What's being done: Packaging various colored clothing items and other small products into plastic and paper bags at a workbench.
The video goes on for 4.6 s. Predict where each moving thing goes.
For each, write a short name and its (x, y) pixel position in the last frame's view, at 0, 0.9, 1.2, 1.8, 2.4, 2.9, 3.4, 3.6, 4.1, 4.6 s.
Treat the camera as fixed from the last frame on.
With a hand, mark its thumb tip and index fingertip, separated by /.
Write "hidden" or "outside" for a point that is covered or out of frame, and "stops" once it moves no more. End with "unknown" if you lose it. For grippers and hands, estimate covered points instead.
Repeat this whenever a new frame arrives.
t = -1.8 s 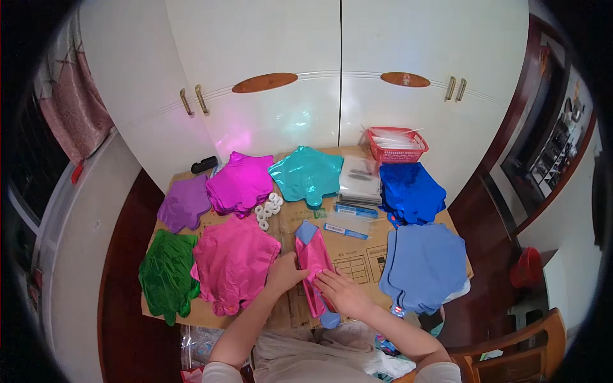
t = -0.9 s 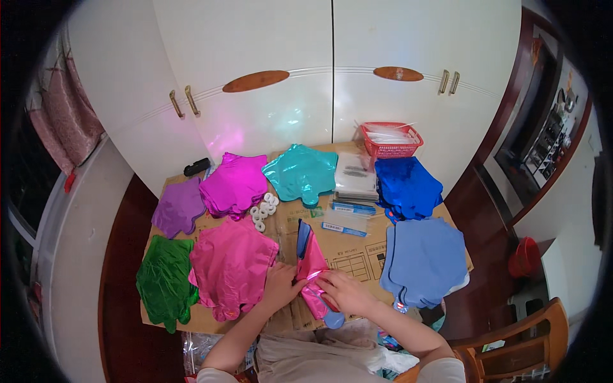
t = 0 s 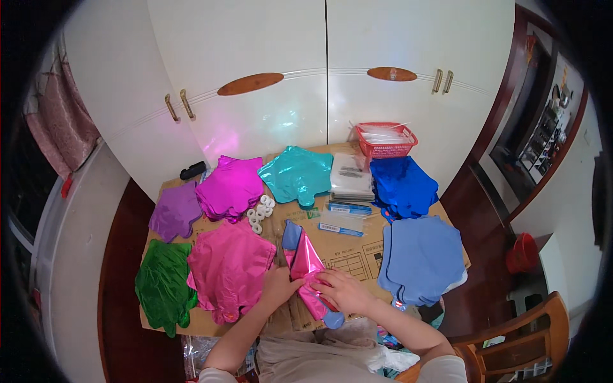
pink and blue foil balloon bundle: (308, 273) (313, 286) (313, 287) (326, 295) (326, 301) (325, 310) (326, 300) (323, 296) stops
left hand: (303, 281)/(288, 277) (297, 288)/(297, 280) (296, 289)/(301, 280) (298, 293)/(308, 283) (304, 318)/(309, 295) (312, 330)/(314, 315) (310, 305)/(312, 302) (307, 297)/(306, 298) (307, 295)/(306, 296) (308, 291)/(306, 293)
right hand: (323, 296)/(315, 284) (323, 296)/(317, 281) (323, 295)/(319, 280) (334, 282)/(325, 264) (335, 289)/(322, 283) (350, 323)/(333, 303) (337, 295)/(340, 295) (334, 292)/(336, 290) (335, 287)/(339, 292) (338, 277)/(335, 277)

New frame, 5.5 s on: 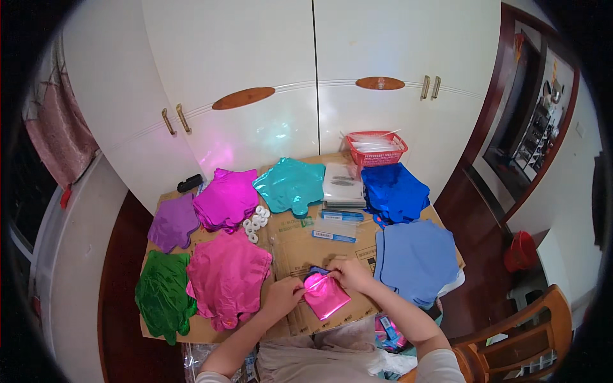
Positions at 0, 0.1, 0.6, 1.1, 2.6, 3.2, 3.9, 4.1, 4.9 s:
pink and blue foil balloon bundle: (326, 295) (327, 297) (324, 302) (326, 297) (325, 314) (324, 314) (321, 298) (315, 300) (311, 299)
clear packaging bag with tan backing card: (344, 184) (344, 184) (344, 184) (344, 184) (344, 184) (344, 183) (319, 295) (316, 296) (313, 295)
left hand: (305, 290)/(301, 287) (304, 295)/(303, 291) (306, 307)/(307, 300) (303, 314)/(307, 302) (335, 211)/(335, 211) (338, 203)/(337, 201) (287, 321)/(292, 313) (288, 333)/(290, 323) (307, 337)/(306, 320)
right hand: (329, 273)/(328, 268) (332, 275)/(329, 271) (333, 294)/(322, 281) (330, 310)/(324, 284) (327, 334)/(323, 296) (328, 331)/(323, 299) (322, 300)/(318, 295) (314, 301)/(309, 295) (314, 291)/(311, 274)

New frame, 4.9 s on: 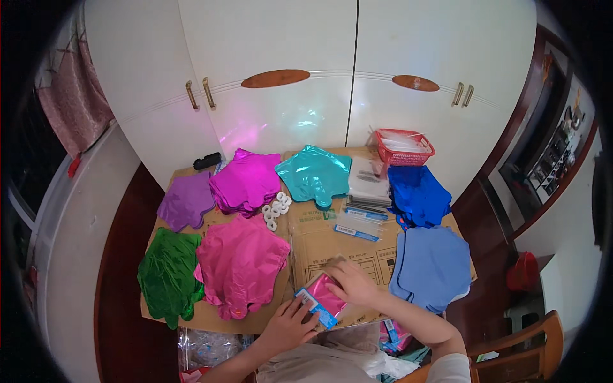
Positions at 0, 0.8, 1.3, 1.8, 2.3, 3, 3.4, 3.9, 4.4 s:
small white ribbon roll: hidden hidden hidden hidden hidden (281, 203) (332, 271) hidden hidden
left hand: (315, 334)/(318, 316) (318, 335)/(321, 315) (310, 319)/(318, 308) (318, 323)/(324, 314) (323, 322)/(325, 313) stops
right hand: (330, 287)/(328, 269) (331, 290)/(316, 276) (329, 303)/(317, 274) (365, 226)/(364, 222) (358, 219)/(357, 218) (286, 211)/(286, 209) (338, 282)/(334, 264) (329, 287)/(332, 279) (334, 261)/(331, 257)

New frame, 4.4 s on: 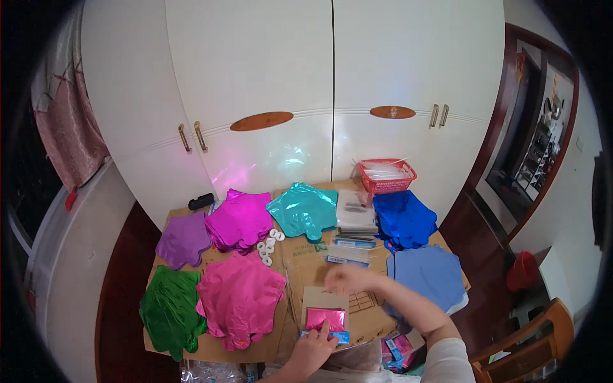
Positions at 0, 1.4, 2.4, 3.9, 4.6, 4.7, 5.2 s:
pink and blue foil balloon bundle: (325, 320) (314, 323) (319, 322) (322, 303) stops
clear packaging bag with tan backing card: (326, 313) (316, 317) (320, 315) (322, 293) stops
blue barcode label strip: (325, 337) (317, 341) (323, 339) (322, 321) stops
left hand: (327, 344)/(325, 340) (313, 345)/(310, 345) (320, 342)/(316, 342) (300, 318)/(301, 314) (298, 318)/(296, 324) (299, 318)/(297, 325) (301, 319)/(304, 318)
right hand: (330, 289)/(327, 286) (350, 291)/(351, 289) (327, 310)/(323, 307) (339, 317)/(336, 313) stops

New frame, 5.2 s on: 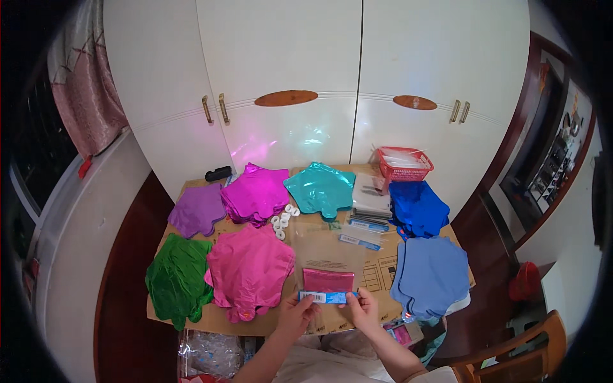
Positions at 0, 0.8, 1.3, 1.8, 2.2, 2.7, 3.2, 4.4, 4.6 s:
pink and blue foil balloon bundle: (329, 282) (331, 281) (316, 277) (315, 279) (319, 279) (331, 293) (330, 297) (312, 300) (314, 300)
clear packaging bag with tan backing card: (329, 272) (331, 271) (316, 267) (313, 269) (318, 270) (334, 283) (333, 288) (319, 294) (320, 292)
blue barcode label strip: (328, 298) (329, 298) (320, 295) (320, 297) (321, 298) (327, 310) (323, 314) (294, 313) (296, 311)
left hand: (308, 295)/(311, 294) (314, 295)/(317, 295) (300, 291)/(306, 293) (314, 297)/(308, 290) (316, 299)/(311, 292) (322, 311)/(320, 305) (319, 313)/(317, 308) (292, 309)/(292, 300) (294, 309)/(292, 299)
right hand: (347, 294)/(343, 294) (335, 293)/(342, 285) (340, 293)/(336, 292) (336, 295)/(336, 295) (337, 300)/(340, 294) (345, 283)/(344, 275) (359, 266)/(357, 253) (356, 285)/(354, 282) (352, 280)/(352, 277)

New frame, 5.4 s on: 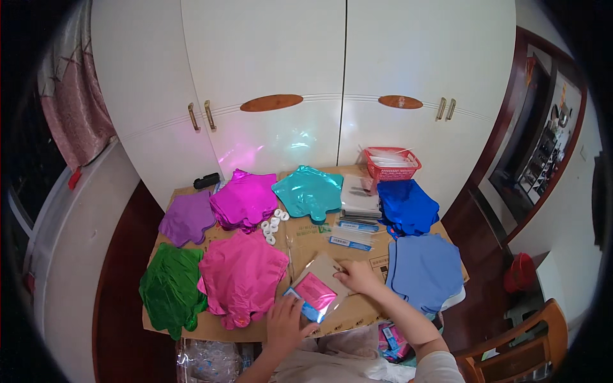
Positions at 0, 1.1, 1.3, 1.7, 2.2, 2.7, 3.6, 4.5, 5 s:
blue barcode label strip: (303, 305) (307, 308) (313, 305) (314, 306) (310, 305) (309, 305) (312, 307) (315, 310) (321, 316)
left hand: (314, 324)/(300, 302) (319, 327)/(319, 314) (328, 322)/(327, 308) (311, 320)/(304, 302) (282, 335)/(281, 329) (289, 326)/(286, 322) (291, 311)/(290, 310) (332, 326)/(330, 322) (289, 339)/(296, 330)
right hand: (338, 274)/(337, 268) (359, 235)/(358, 231) (363, 241)/(363, 238) (364, 241)/(364, 238) (319, 313)/(317, 297) (319, 314)/(315, 301) (327, 311)/(317, 302) (332, 311)/(316, 302) (342, 316)/(323, 311)

